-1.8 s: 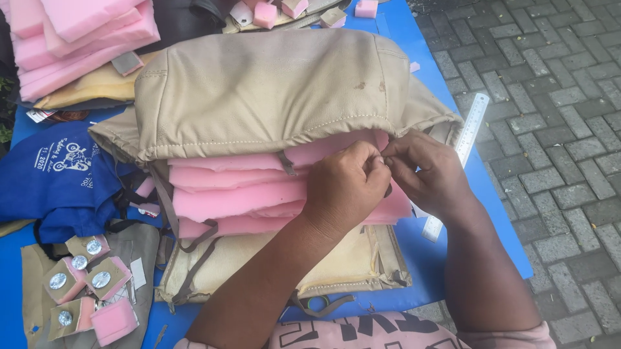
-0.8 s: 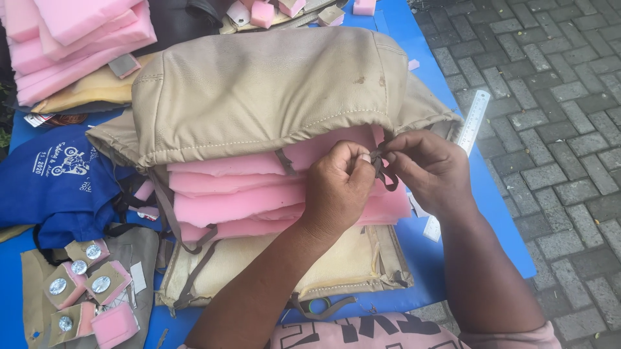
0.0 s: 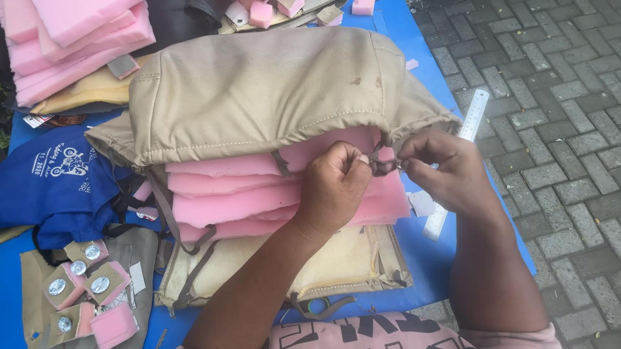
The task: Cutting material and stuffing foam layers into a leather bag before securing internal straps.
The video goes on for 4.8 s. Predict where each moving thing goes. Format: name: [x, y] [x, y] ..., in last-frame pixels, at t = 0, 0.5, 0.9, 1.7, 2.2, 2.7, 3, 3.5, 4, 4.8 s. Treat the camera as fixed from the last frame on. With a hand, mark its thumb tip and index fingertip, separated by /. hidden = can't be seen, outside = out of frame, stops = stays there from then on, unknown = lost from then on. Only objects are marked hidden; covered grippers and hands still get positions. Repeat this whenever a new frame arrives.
beige leather bag with straps: [270, 99] [266, 99] [267, 101] [274, 103] [270, 96] [263, 94] [258, 82] [262, 65] [258, 67] [260, 63]
stack of pink foam layers: [272, 190] [272, 190] [272, 190] [272, 190] [280, 194] [285, 188] [296, 178] [295, 152] [280, 153] [277, 147]
left hand: [359, 160]/[361, 168] [359, 161]/[362, 172] [361, 165]/[361, 175] [364, 165]/[368, 175] [252, 178]/[244, 163] [204, 141]/[195, 122] [185, 128]/[175, 102] [214, 103]/[206, 94] [271, 86]/[274, 91] [275, 106]/[278, 98]
right hand: [405, 160]/[401, 156] [390, 154]/[384, 153] [419, 142]/[421, 128] [428, 149]/[418, 161] [387, 141]/[390, 122] [368, 124]/[383, 112] [384, 127]/[374, 128] [367, 110]/[392, 83] [290, 204]/[271, 155] [310, 180]/[277, 135]

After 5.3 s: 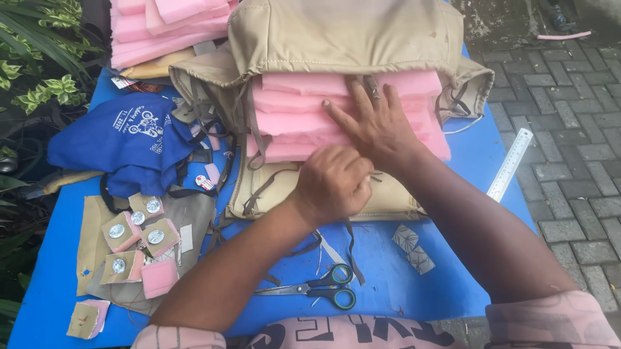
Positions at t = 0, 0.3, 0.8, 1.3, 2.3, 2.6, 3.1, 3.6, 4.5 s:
beige leather bag with straps: [344, 44] [343, 29] [341, 44] [340, 42] [339, 34] [340, 50] [351, 71] [337, 89] [342, 106]
stack of pink foam layers: [342, 116] [339, 97] [341, 112] [335, 113] [344, 110] [348, 152] [345, 163] [342, 172] [325, 185]
left hand: [362, 175]/[362, 173] [352, 181]/[341, 151] [351, 184]/[340, 159] [347, 146]/[346, 120] [386, 115]/[357, 87] [375, 38]/[366, 25] [356, 76]/[344, 65] [328, 196]/[330, 154] [288, 171]/[292, 142]
right hand: [349, 138]/[328, 104] [354, 130]/[327, 77] [343, 113]/[317, 97] [373, 94]/[363, 72] [367, 45]/[361, 39] [356, 53]/[354, 52] [355, 100]/[349, 99] [338, 137]/[336, 133] [331, 199]/[346, 151]

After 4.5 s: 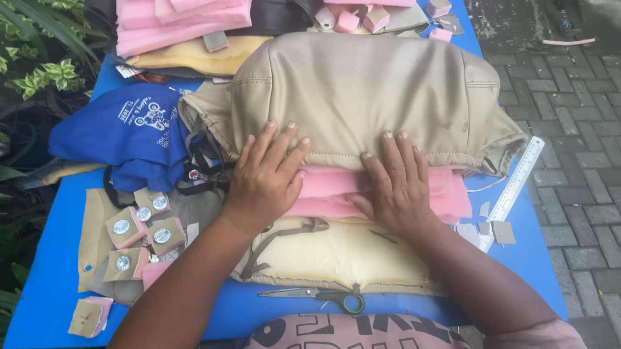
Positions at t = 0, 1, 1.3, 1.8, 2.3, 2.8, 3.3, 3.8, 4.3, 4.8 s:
beige leather bag with straps: [363, 109] [357, 105] [354, 102] [355, 107] [354, 107] [352, 106] [350, 114] [354, 114] stops
stack of pink foam layers: [349, 192] [370, 178] [367, 180] [369, 184] [361, 185] [389, 197] stops
left hand: [301, 172]/[307, 142] [358, 162]/[367, 143] [347, 210]/[364, 142] [345, 200]/[364, 142] [348, 200]/[364, 141] [343, 169]/[365, 165] [356, 157]/[362, 150] [358, 155]/[354, 158] [362, 153]/[359, 155] [357, 158]/[355, 159]
right hand: [344, 203]/[363, 154] [352, 198]/[357, 168] [352, 204]/[357, 178] [385, 210]/[382, 208] [355, 283]/[346, 275] [367, 183]/[367, 167] [378, 149]/[371, 141] [365, 161]/[371, 163] [362, 165]/[363, 171] [367, 154]/[367, 148]

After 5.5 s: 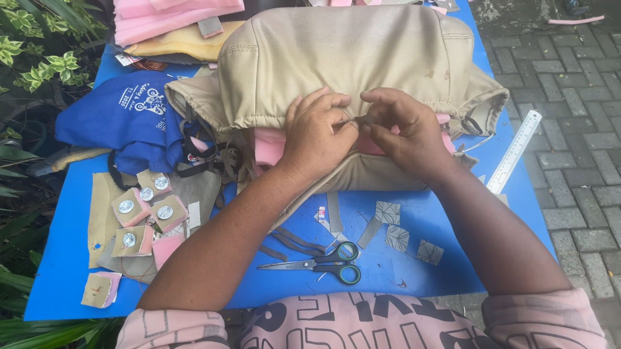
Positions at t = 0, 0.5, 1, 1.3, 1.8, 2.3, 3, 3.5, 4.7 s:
beige leather bag with straps: [345, 91] [349, 86] [347, 84] [346, 84] [346, 86] [354, 90] [355, 105] [355, 108] [366, 112]
left hand: [353, 127]/[349, 129] [357, 140]/[348, 139] [344, 124]/[339, 130] [348, 124]/[344, 130] [341, 124]/[348, 122] [311, 87]/[305, 81] [352, 149]/[364, 141] [356, 171]/[355, 163] [357, 177]/[358, 170]
right hand: [365, 128]/[363, 96] [373, 115]/[379, 86] [370, 145]/[365, 133] [362, 133]/[357, 130] [359, 127]/[370, 109] [387, 146]/[378, 134] [361, 164]/[362, 170] [368, 167]/[362, 164] [362, 171]/[371, 170]

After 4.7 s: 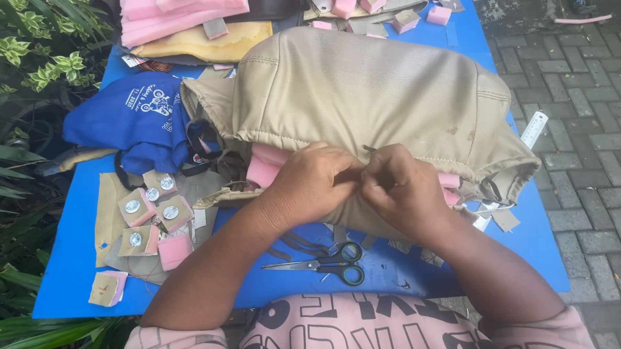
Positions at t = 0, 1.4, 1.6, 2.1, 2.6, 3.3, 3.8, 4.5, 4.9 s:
beige leather bag with straps: [369, 114] [373, 113] [369, 110] [368, 106] [371, 105] [361, 109] [368, 105] [343, 93] [339, 94]
left hand: [360, 179]/[361, 172] [368, 159]/[373, 161] [353, 160]/[350, 165] [355, 180]/[352, 129] [321, 192]/[319, 141] [251, 160]/[226, 188] [259, 153]/[265, 139] [270, 172]/[263, 185] [272, 190]/[279, 189]
right hand: [365, 173]/[373, 172] [363, 160]/[364, 154] [372, 149]/[378, 155] [429, 162]/[436, 157] [365, 178]/[379, 128] [269, 188]/[271, 145] [288, 192]/[299, 165] [327, 198]/[307, 155] [303, 214]/[313, 212]

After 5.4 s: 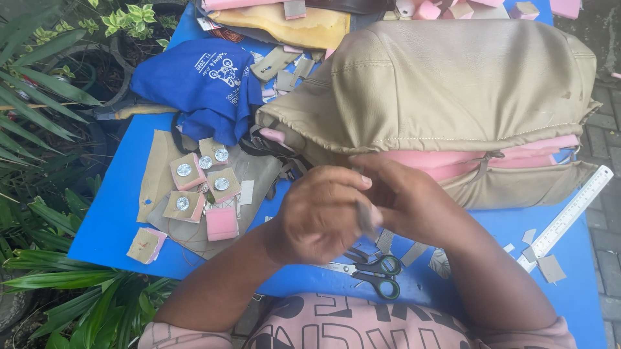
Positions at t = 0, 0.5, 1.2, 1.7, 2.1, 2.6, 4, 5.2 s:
left hand: [365, 228]/[369, 228] [369, 187]/[384, 177] [371, 185]/[369, 190] [371, 212]/[363, 213] [377, 185]/[385, 191] [377, 171]/[380, 164] [365, 173]/[365, 173] [332, 147]/[341, 164]
right hand: [363, 216]/[354, 162] [399, 221]/[393, 226] [450, 148]/[454, 122] [378, 195]/[385, 192] [428, 187]/[426, 187] [391, 166]/[379, 158] [390, 185]/[399, 188] [368, 167]/[358, 163]

